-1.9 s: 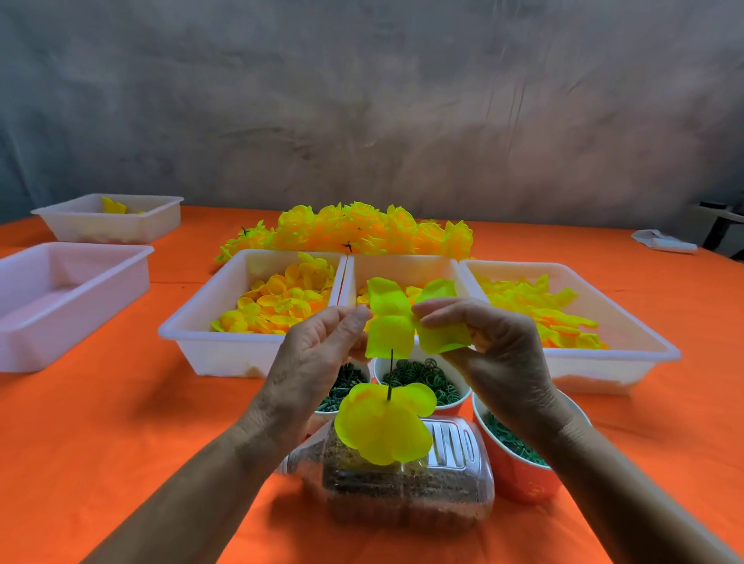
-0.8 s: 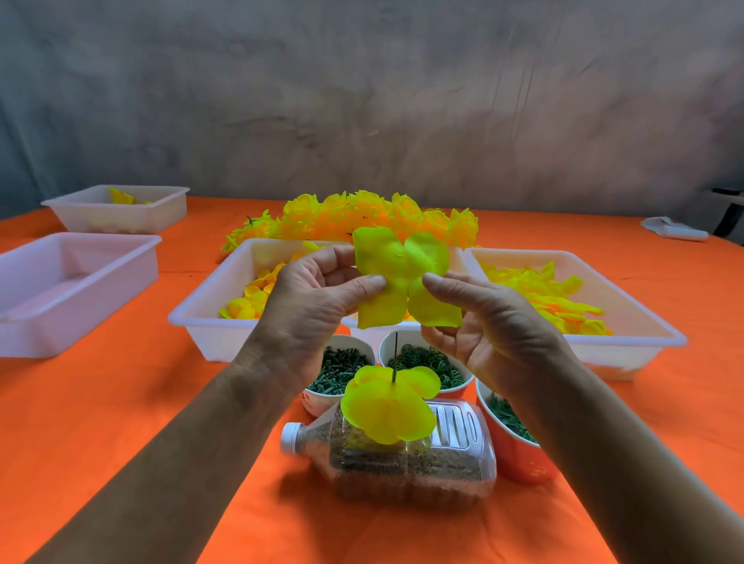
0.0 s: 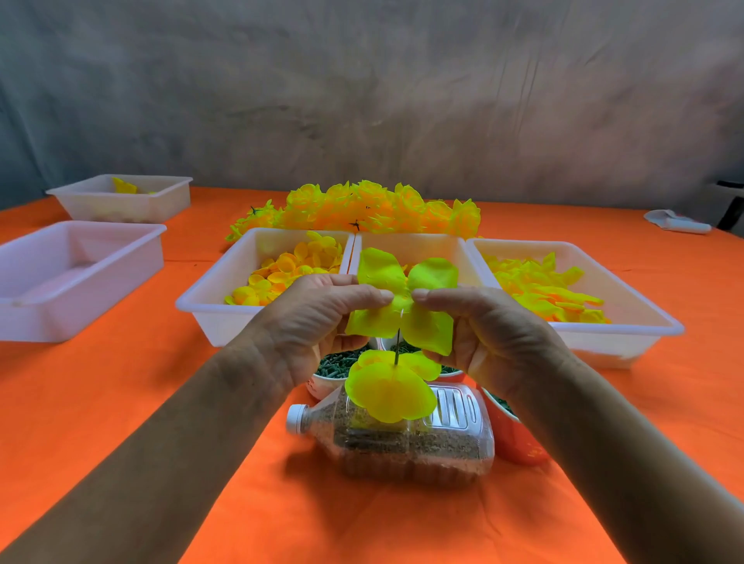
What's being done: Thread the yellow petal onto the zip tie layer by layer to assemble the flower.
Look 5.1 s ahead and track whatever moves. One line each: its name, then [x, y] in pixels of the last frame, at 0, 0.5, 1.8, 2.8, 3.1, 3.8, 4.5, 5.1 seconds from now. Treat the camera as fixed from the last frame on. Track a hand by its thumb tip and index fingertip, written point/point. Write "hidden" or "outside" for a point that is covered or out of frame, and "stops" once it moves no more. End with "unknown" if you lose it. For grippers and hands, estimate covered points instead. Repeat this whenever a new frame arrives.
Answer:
yellow four-lobed fabric petal: [403, 301] [398, 314] [399, 317] [398, 320] [399, 325] [397, 342] [397, 355] [395, 365]
left hand: [395, 298]/[396, 289] [399, 315]/[392, 302] [398, 331]/[399, 318] [396, 330]/[392, 322] [396, 327]/[390, 320] [393, 339]/[388, 339] [390, 353]/[388, 350] [389, 362]/[384, 356]
right hand: [412, 303]/[404, 289] [399, 315]/[395, 308] [393, 322]/[390, 306] [392, 318]/[388, 310] [398, 334]/[402, 323] [397, 343]/[401, 334] [396, 362]/[400, 343] [398, 372]/[407, 355]

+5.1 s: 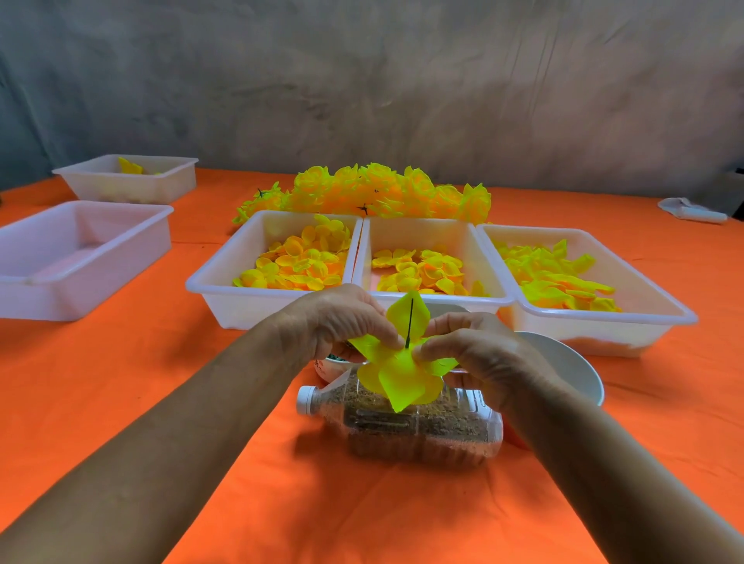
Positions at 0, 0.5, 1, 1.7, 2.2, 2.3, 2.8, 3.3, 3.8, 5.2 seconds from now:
yellow four-lobed fabric petal: [406, 349] [407, 353] [407, 361] [408, 360] [409, 360] [409, 359] [409, 361] [411, 358] [409, 356] [408, 369]
yellow four-lobed fabric petal: hidden hidden hidden hidden [543, 282] [542, 274] [592, 225] [571, 223] [482, 266] [413, 290]
left hand: [399, 346]/[395, 340] [404, 344]/[390, 318] [419, 353]/[411, 344] [425, 354]/[410, 348] [429, 351]/[410, 344] [428, 351]/[409, 344] [424, 352]/[410, 346] [431, 350]/[413, 344] [416, 341]/[413, 321] [411, 287]/[403, 289]
right hand: [409, 356]/[418, 339] [409, 354]/[419, 333] [455, 328]/[458, 320] [553, 301]/[546, 298] [555, 297]/[547, 297] [549, 283]/[555, 283] [569, 235]/[575, 221] [545, 231]/[550, 221] [482, 277]/[458, 266] [419, 296]/[410, 294]

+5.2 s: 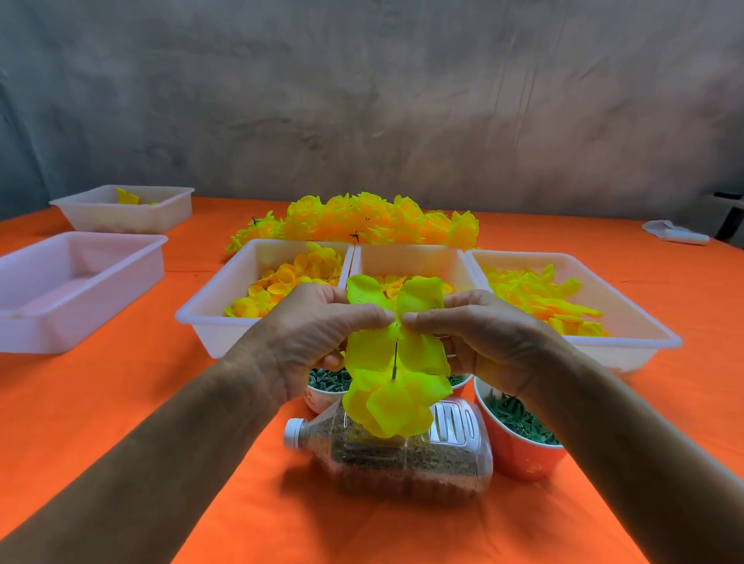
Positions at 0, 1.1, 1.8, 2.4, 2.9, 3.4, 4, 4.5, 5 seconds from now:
yellow four-lobed fabric petal: [396, 322] [396, 335] [397, 340] [396, 344] [395, 355] [394, 365] stops
left hand: [394, 319]/[388, 320] [392, 340]/[388, 329] [386, 333]/[375, 307] [387, 333]/[376, 305] [387, 358]/[379, 310] [386, 355]/[379, 316] [390, 360]/[380, 325] [390, 363]/[379, 328] [388, 369]/[381, 327]
right hand: [401, 329]/[394, 326] [390, 333]/[389, 328] [393, 342]/[403, 336] [396, 338]/[392, 332] [393, 355]/[393, 340] [395, 358]/[395, 330] [396, 367]/[394, 338] [395, 366]/[390, 335] [389, 366]/[384, 332]

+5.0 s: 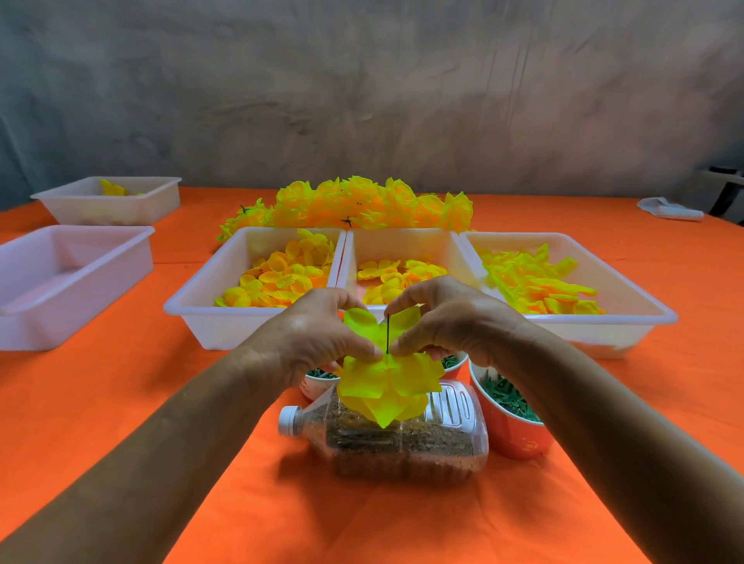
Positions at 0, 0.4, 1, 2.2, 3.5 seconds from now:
yellow four-lobed fabric petal: [387, 355] [388, 361] [388, 364] [389, 365] [389, 370]
left hand: [381, 353]/[373, 311] [381, 364]/[375, 325] [396, 363]/[394, 339] [399, 365]/[390, 360] [402, 362]/[389, 358]
right hand: [382, 350]/[377, 317] [383, 359]/[375, 324] [387, 359]/[386, 329] [515, 298]/[507, 295] [476, 238]/[477, 238]

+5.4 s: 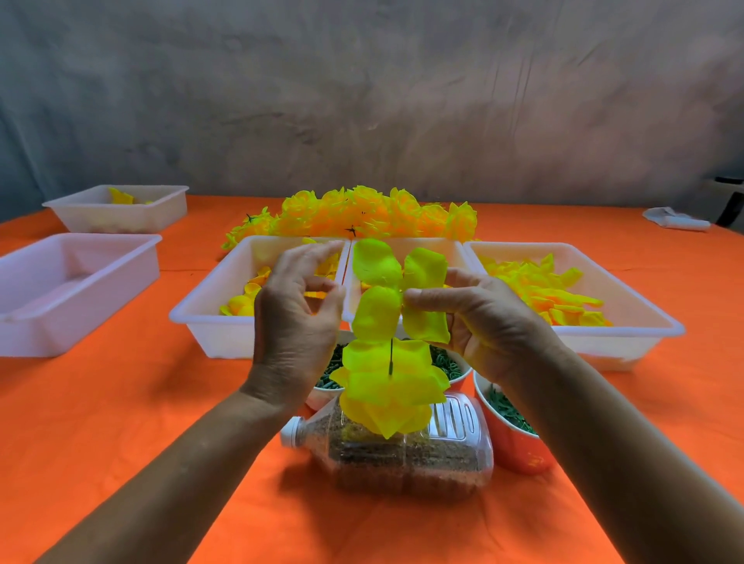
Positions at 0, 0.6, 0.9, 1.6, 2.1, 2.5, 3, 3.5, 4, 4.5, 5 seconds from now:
yellow four-lobed fabric petal: [401, 291] [393, 310] [392, 320] [390, 329] [392, 336] [393, 341] [392, 359] [392, 365] [391, 376] stops
left hand: [341, 281]/[350, 240] [388, 308]/[390, 310] [388, 315]/[388, 313] [385, 326]/[384, 318] [388, 333]/[386, 327] [386, 335]/[380, 316] [388, 355]/[377, 326] [383, 360]/[374, 332] [382, 378]/[370, 344] [407, 375]/[394, 364] [398, 380]/[391, 371]
right hand: [406, 305]/[398, 274] [397, 313]/[393, 282] [390, 323]/[390, 293] [390, 331]/[385, 301] [390, 340]/[384, 314] [392, 337]/[383, 308] [388, 349]/[378, 316] [389, 359]/[379, 323] [389, 373]/[387, 334] [391, 380]/[387, 367] [388, 384]/[386, 368]

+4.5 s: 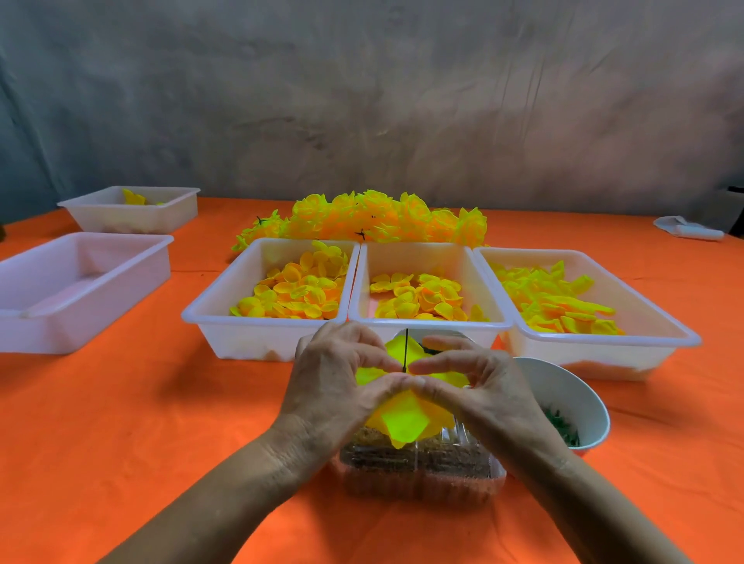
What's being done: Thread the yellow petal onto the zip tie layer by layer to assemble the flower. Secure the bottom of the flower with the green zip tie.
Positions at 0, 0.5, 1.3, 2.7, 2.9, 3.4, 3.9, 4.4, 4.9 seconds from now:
green star-shaped plastic calyx: hidden hidden hidden [526, 388] [537, 386] [488, 312] [425, 310] [410, 319] [405, 329]
left hand: [421, 378]/[407, 367] [412, 384]/[404, 374] [414, 384]/[414, 372] [413, 381]/[415, 370] [412, 378]/[416, 370] [410, 349]/[405, 341] [421, 297]/[415, 310] [408, 319]/[400, 331] [404, 320]/[403, 331]
right hand: [407, 383]/[401, 371] [401, 388]/[400, 371] [516, 422]/[516, 433] [535, 385]/[531, 377] [542, 379]/[534, 373] [503, 313]/[491, 295] [437, 303]/[425, 289] [415, 335]/[406, 311] [406, 335]/[400, 319]

